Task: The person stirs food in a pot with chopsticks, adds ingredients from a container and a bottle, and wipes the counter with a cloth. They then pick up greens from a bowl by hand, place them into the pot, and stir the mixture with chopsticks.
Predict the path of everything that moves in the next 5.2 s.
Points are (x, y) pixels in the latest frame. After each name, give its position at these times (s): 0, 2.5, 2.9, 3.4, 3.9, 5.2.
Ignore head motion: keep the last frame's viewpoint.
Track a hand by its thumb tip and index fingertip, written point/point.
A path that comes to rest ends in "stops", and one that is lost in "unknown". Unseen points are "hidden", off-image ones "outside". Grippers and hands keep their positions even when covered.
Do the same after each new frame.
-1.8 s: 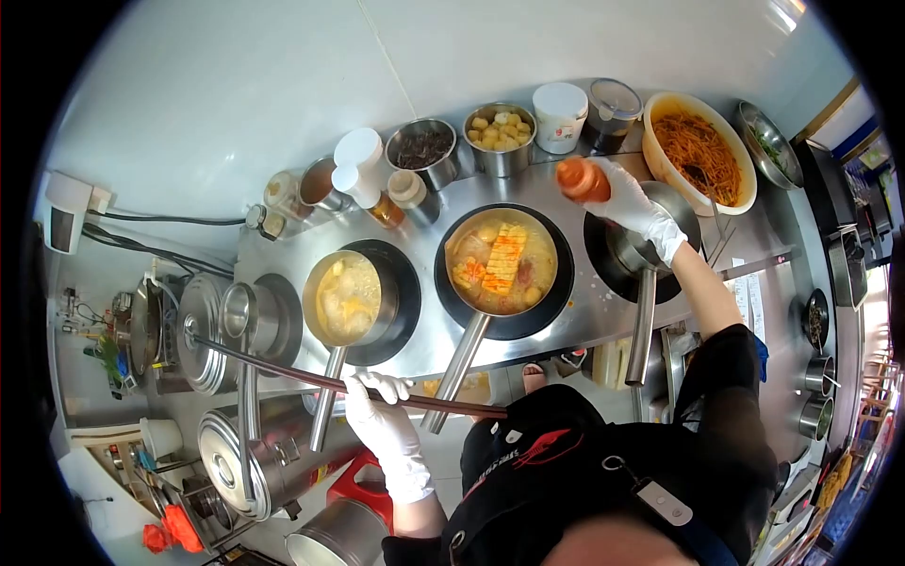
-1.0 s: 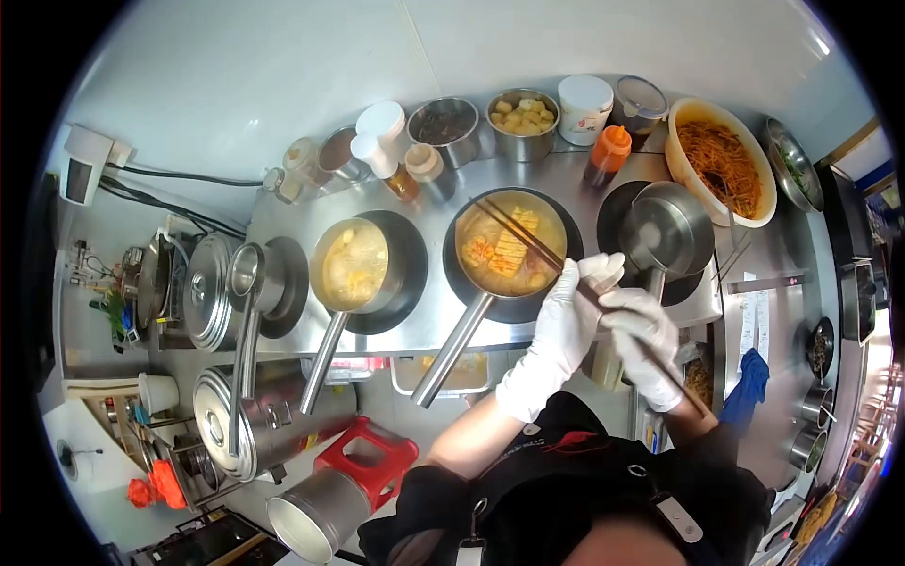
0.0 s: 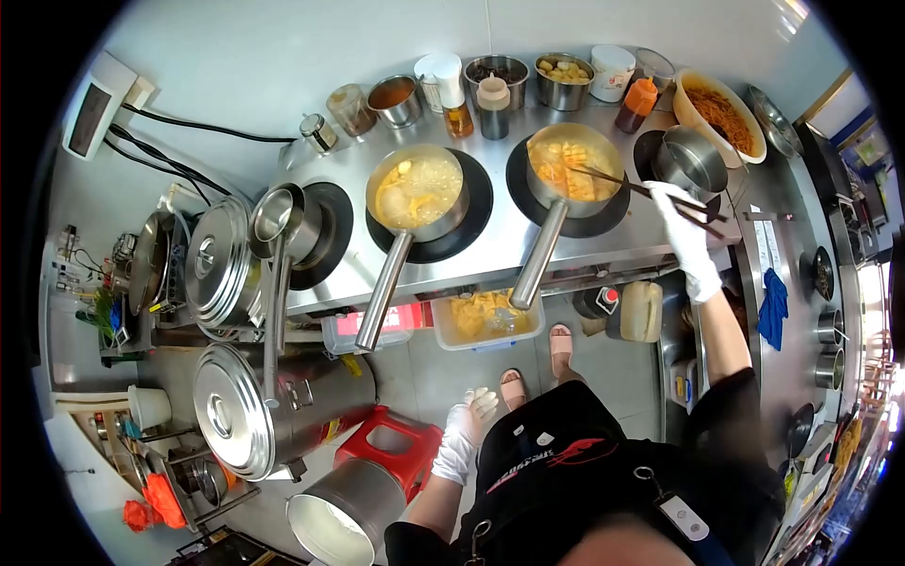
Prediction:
pair of long brown chopsticks: (653, 194) (690, 219) (697, 215) (732, 224) (692, 193) (671, 202)
handful of yellow fried tofu skin: hidden (473, 309) (473, 295) (589, 174) (573, 164) (573, 164)
left hand: (468, 388)/(485, 388) (481, 312)/(476, 305) (499, 295)/(485, 275) (591, 164)/(597, 146) (513, 247)/(515, 236) (486, 361)/(493, 352)
right hand: (659, 196)/(652, 188) (723, 246)/(716, 228) (712, 225)/(708, 214) (742, 234)/(739, 223) (689, 193)/(687, 185) (665, 197)/(664, 192)

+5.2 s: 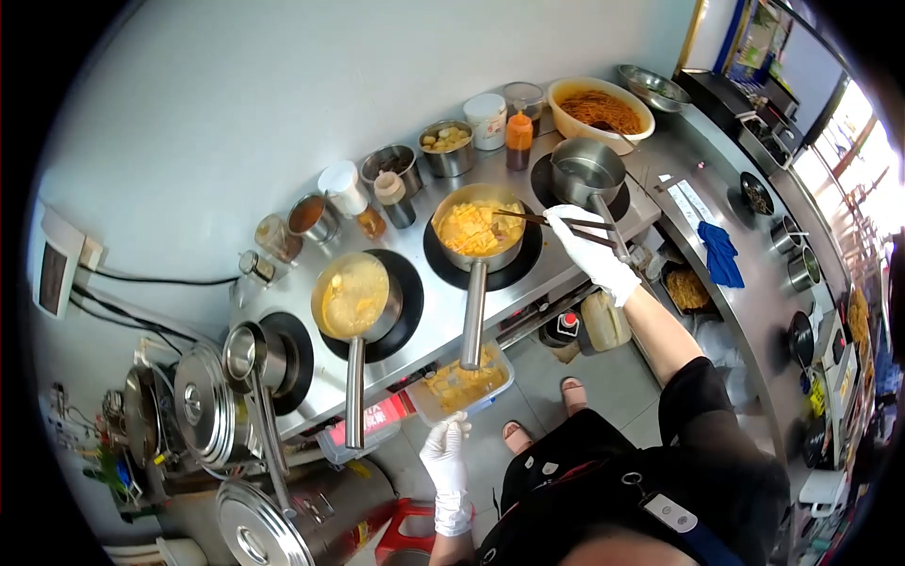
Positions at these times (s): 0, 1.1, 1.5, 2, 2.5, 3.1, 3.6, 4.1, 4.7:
pair of long brown chopsticks: (560, 224) (758, 115) (766, 139) (759, 124) (769, 112) (730, 99) (684, 78) (690, 99) (692, 55)
bunch of leafy greens: hidden hidden (657, 90) (651, 68) (663, 47) (664, 45) (669, 53) (655, 39) (675, 44)
left hand: (455, 424)/(458, 415) (686, 89)/(682, 87) (660, 93)/(653, 90) (655, 68)/(648, 66) (667, 39)/(663, 36) (666, 38)/(665, 38) (672, 50)/(671, 50) (648, 26)/(650, 28) (672, 34)/(672, 33)
right hand: (552, 223)/(551, 219) (774, 125)/(767, 121) (795, 149)/(790, 147) (784, 130)/(776, 127) (771, 102)/(769, 107) (719, 82)/(716, 82) (676, 67)/(675, 70) (677, 72)/(680, 77) (678, 42)/(678, 46)

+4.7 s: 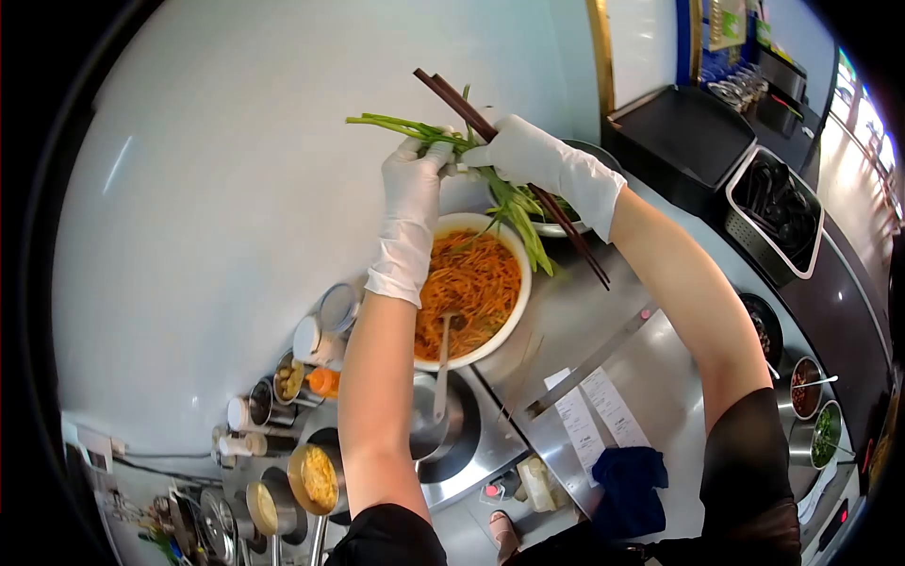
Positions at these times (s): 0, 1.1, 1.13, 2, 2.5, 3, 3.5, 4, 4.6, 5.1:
pair of long brown chopsticks: (516, 167) (255, 517) (259, 517) (239, 494) (312, 516) (313, 532) (290, 515) (308, 522) (285, 512) (287, 535)
bunch of leafy greens: (470, 158) (249, 515) (250, 514) (314, 486) (314, 486) (316, 496) (302, 507) (309, 508) (296, 510) (289, 516)
left hand: (446, 139)/(451, 133) (229, 516)/(228, 510) (230, 518)/(230, 513) (266, 526)/(267, 520) outside outside outside outside outside outside
right hand: (459, 162)/(469, 166) (233, 507)/(244, 513) (236, 506)/(246, 512) (209, 476)/(233, 475) (316, 521)/(314, 513) (310, 534)/(308, 530) (287, 518)/(285, 510) (304, 520)/(303, 516) (282, 512)/(281, 504) (281, 532)/(284, 528)

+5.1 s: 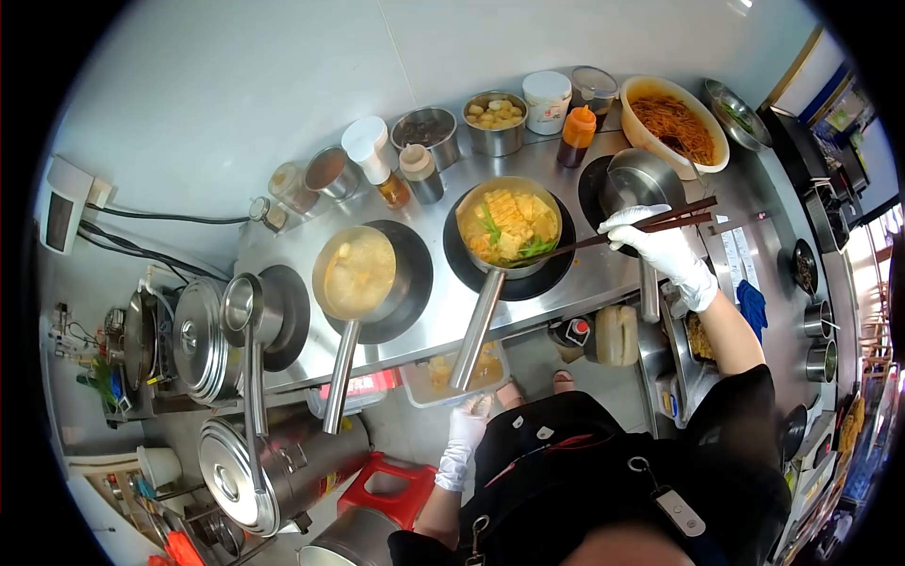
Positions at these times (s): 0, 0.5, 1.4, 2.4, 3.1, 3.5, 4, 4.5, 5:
pair of long brown chopsticks: (615, 235) (625, 182) (595, 240) (614, 229) (632, 212) (617, 237) (610, 232) (601, 249) (600, 253)
bunch of leafy greens: (519, 243) (514, 244) (503, 253) (524, 242) (549, 250) (523, 240) (515, 236) stops
left hand: (487, 400)/(490, 400) (493, 404)/(495, 404) (483, 408)/(483, 408) (506, 413)/(504, 412) (515, 399)/(512, 400) (524, 343)/(525, 350) (518, 355)/(518, 358) stops
right hand: (612, 229)/(605, 227) (604, 177)/(602, 182) (586, 242)/(583, 239) (604, 233)/(601, 229) (617, 221)/(613, 214) (608, 247)/(603, 239) (604, 239)/(602, 230) (590, 262)/(588, 252) (590, 268)/(589, 250)

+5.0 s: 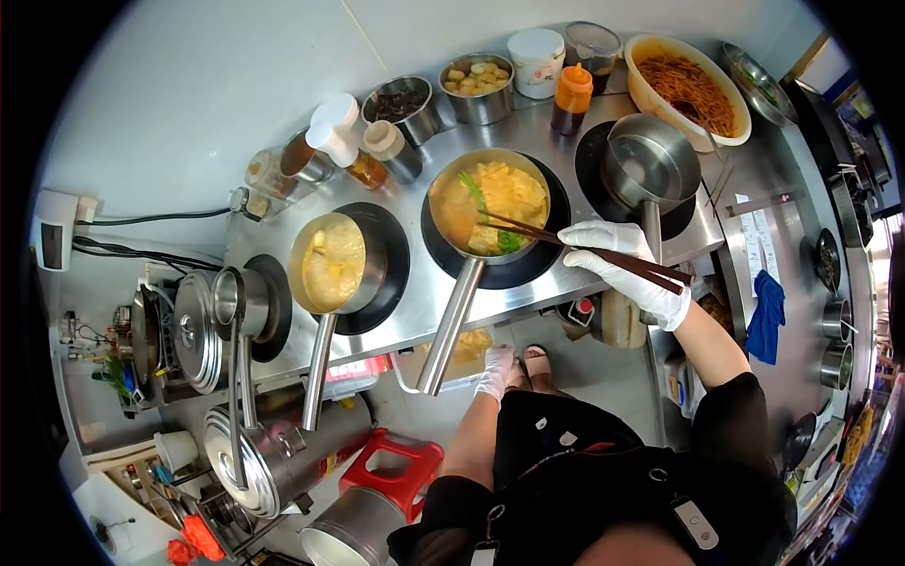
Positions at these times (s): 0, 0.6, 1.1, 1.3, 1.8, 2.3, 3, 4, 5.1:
pair of long brown chopsticks: (585, 248) (627, 243) (608, 222) (525, 209) (479, 208) (471, 202) stops
steel cup of red-brown sauce: (305, 157) (305, 157) (305, 157) (305, 157) (305, 157) (300, 156) (244, 210) (232, 258) (229, 252)
small metal spoon: hidden hidden hidden hidden (312, 143) (312, 143) (297, 193) (272, 244) (341, 259)
left hand: (512, 342)/(516, 349) (522, 321)/(521, 326) (527, 319)/(525, 325) (507, 359)/(497, 362) (247, 296)/(253, 295) (294, 170)/(294, 171) (237, 234)/(231, 219) (228, 287)/(214, 270) (227, 276)/(217, 266)
right hand: (571, 267)/(570, 244) (625, 254)/(620, 235) (667, 270)/(649, 233) (558, 288)/(547, 265) (510, 255)/(476, 223) (426, 302)/(400, 250) (260, 217)/(272, 190) (241, 242)/(243, 248) (344, 293)/(337, 284)

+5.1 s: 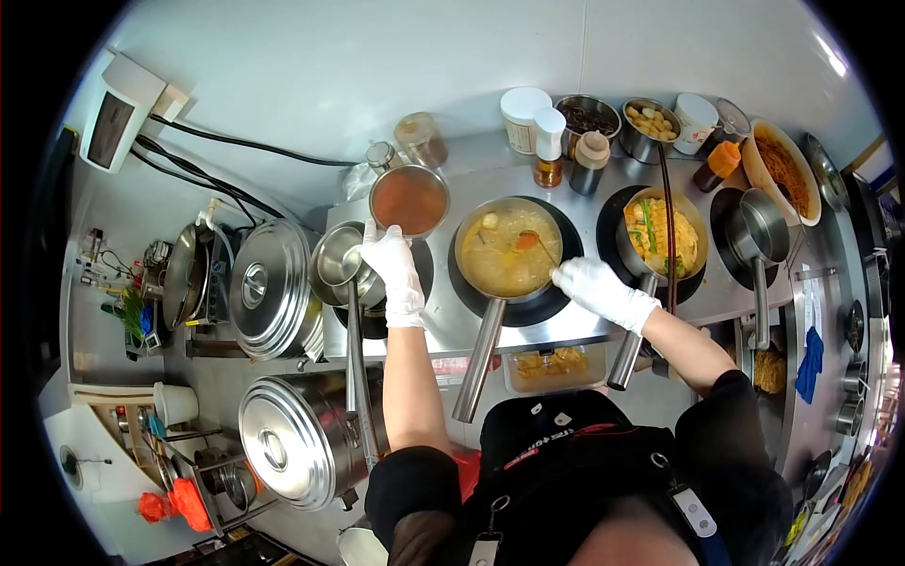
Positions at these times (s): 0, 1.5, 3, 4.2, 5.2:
orange-capped squeeze bottle: (717, 166) (724, 160) (613, 197) (705, 163) (730, 200)
pair of long brown chopsticks: (669, 229) (669, 229) (669, 229) (669, 229) (601, 258)
steel cup of red-brown sauce: (409, 201) (469, 135) stops
small metal spoon: (540, 248) hidden (498, 126) stops
left hand: (395, 228)/(376, 213) (477, 180)/(447, 176) (513, 421)/(511, 407) (596, 426)/(590, 419) (486, 395)/(459, 380)
right hand: (566, 280)/(558, 270) (709, 156)/(735, 159) (590, 201)/(591, 198) (698, 168)/(712, 156) (596, 270)/(592, 268)

